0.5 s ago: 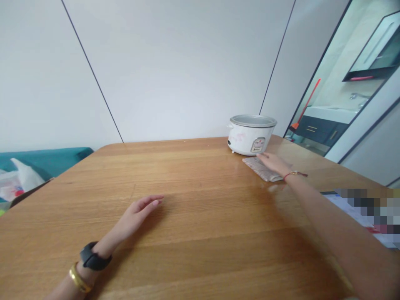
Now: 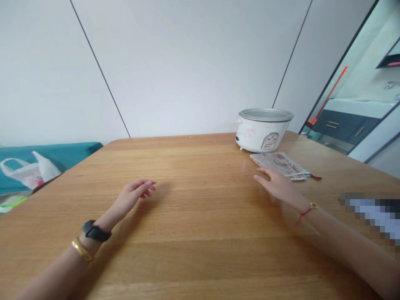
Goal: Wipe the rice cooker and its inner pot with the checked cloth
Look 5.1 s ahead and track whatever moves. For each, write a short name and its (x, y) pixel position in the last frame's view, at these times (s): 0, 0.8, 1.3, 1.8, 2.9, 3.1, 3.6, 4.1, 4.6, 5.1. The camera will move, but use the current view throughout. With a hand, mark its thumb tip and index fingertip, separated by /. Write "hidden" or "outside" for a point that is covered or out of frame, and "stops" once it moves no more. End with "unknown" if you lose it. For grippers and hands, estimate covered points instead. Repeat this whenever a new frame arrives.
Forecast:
right hand: (255, 176)/(255, 172) (244, 173)/(243, 178) (244, 176)/(242, 179) stops

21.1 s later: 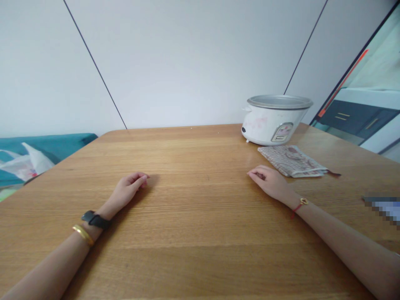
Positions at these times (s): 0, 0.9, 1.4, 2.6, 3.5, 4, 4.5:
white rice cooker: (276, 121) (276, 121) (276, 121) (276, 121) (276, 121) (276, 117) (241, 108)
left hand: (148, 177)/(148, 181) (147, 177)/(147, 182) (148, 177)/(147, 182) (149, 177)/(148, 182) (244, 136)/(239, 133) (242, 101)/(246, 104) (200, 92)/(198, 98)

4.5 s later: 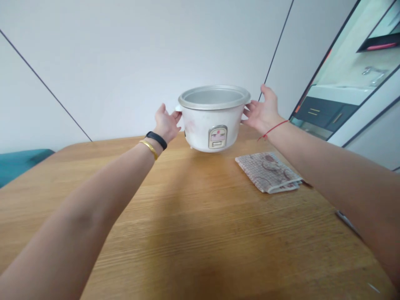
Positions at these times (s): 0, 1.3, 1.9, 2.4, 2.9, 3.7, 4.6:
white rice cooker: (214, 118) (83, 152) stops
checked cloth: (268, 172) (268, 172) (196, 212) hidden hidden (49, 229) (49, 229)
left hand: (163, 103)/(166, 108) outside/(23, 154) (138, 259)/(153, 233) unknown
right hand: (261, 85)/(243, 97) (127, 145)/(137, 136) (178, 255)/(185, 212) (226, 200)/(228, 180) (233, 194)/(236, 181) (234, 198)/(233, 189) (233, 198)/(233, 190)

